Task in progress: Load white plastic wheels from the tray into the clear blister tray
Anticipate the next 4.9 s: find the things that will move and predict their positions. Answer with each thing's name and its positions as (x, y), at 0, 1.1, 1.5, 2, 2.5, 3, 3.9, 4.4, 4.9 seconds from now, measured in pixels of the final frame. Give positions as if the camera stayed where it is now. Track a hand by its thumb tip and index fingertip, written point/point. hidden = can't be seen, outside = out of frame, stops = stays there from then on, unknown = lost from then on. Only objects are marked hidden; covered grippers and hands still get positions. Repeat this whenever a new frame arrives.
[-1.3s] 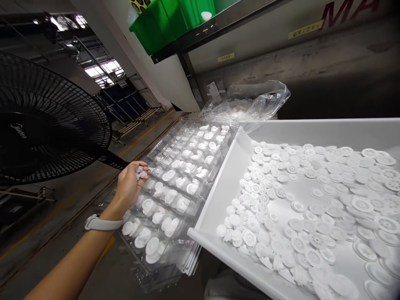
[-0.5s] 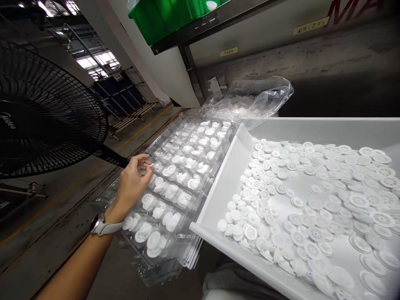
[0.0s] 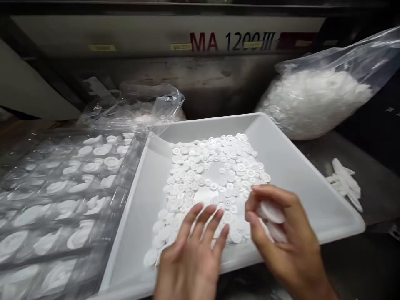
handful of white spoked plastic wheels: (273, 220) (223, 225) (222, 228) (220, 228) (222, 223) (224, 223) (225, 222) (224, 219) (228, 221)
left hand: (178, 231)/(187, 213) (208, 209)/(218, 186) (207, 207)/(219, 183) (206, 204)/(217, 182) (208, 203)/(220, 182) (205, 202)/(221, 179) (203, 200)/(220, 182) (204, 203)/(223, 183) (211, 204)/(223, 184)
right hand: (249, 214)/(247, 191) (273, 225)/(260, 215) (267, 229)/(270, 223) (261, 216)/(261, 212) (238, 211)/(229, 210) (241, 217)/(238, 215) (247, 205)/(241, 197) unknown

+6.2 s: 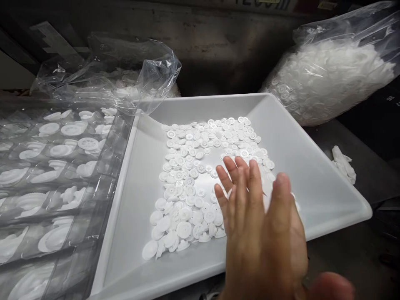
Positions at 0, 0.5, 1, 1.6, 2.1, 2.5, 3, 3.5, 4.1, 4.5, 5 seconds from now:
handful of white spoked plastic wheels: (244, 212) (259, 215) (262, 213) (247, 212) (241, 212) (243, 212) (248, 212) (250, 214) (248, 216) (245, 215) (248, 211)
right hand: (275, 184)/(231, 158) (289, 178)/(250, 154) (290, 175)/(255, 152) (261, 220)/(257, 167) (253, 219)/(245, 203) (263, 225)/(249, 202) (260, 201)/(252, 184) (255, 202)/(253, 183) (262, 229)/(262, 212) (254, 227)/(255, 214) (264, 191)/(268, 191)

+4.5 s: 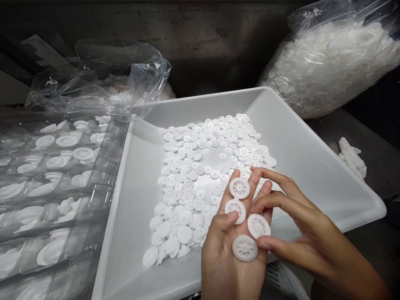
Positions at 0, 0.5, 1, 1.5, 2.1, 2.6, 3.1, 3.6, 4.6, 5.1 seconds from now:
handful of white spoked plastic wheels: (244, 219) (246, 215) (243, 207) (243, 200) (240, 196) (237, 196) (242, 199) (246, 201) (237, 198) (237, 197)
left hand: (234, 203)/(235, 176) (239, 205)/(238, 174) (234, 202)/(232, 181) (227, 196)/(229, 175) (218, 189)/(229, 173) (216, 192)/(225, 175) (214, 192)/(227, 173) (215, 194)/(233, 174) (209, 194)/(224, 174) (208, 195)/(222, 172)
right hand: (253, 233)/(254, 218) (262, 194)/(267, 193) (252, 241)/(241, 230) (263, 222)/(249, 204) (267, 224)/(252, 216) (282, 210)/(276, 212) (290, 212)/(314, 243) (285, 211)/(307, 241) (283, 209)/(302, 237) (303, 197)/(297, 203)

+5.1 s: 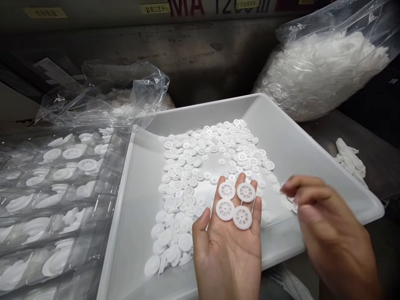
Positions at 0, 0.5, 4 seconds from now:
handful of white spoked plastic wheels: (235, 203) (263, 209) hidden
left hand: (206, 201)/(220, 178) (223, 219)/(210, 187) outside
right hand: (296, 200)/(291, 206) (291, 176)/(256, 157) unknown

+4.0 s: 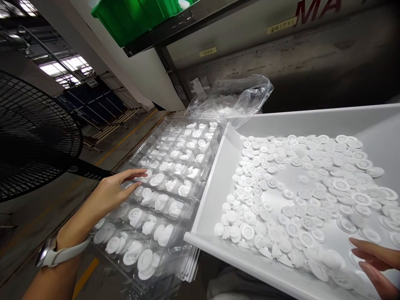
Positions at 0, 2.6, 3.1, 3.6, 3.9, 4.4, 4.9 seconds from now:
large handful of white plastic wheels: hidden hidden hidden (362, 198) (305, 223) (319, 231) (330, 234)

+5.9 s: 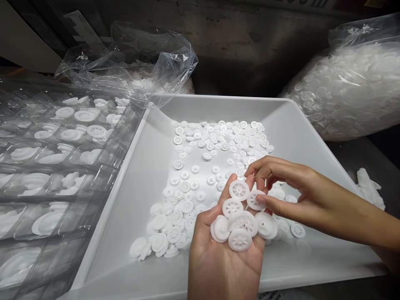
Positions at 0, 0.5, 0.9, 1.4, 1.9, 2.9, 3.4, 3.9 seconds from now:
left hand: (222, 195)/(231, 176) (222, 193)/(231, 177) (223, 195)/(231, 176) (220, 196)/(232, 175) (221, 199)/(227, 177) (219, 203)/(227, 182) (230, 199)/(244, 180) (226, 194)/(235, 178)
right hand: (255, 200)/(259, 199) (258, 215)/(254, 190) (258, 216)/(251, 189) (260, 220)/(249, 191) (262, 217)/(250, 189) (262, 207)/(256, 188) (252, 227)/(246, 215) (255, 194)/(262, 197)

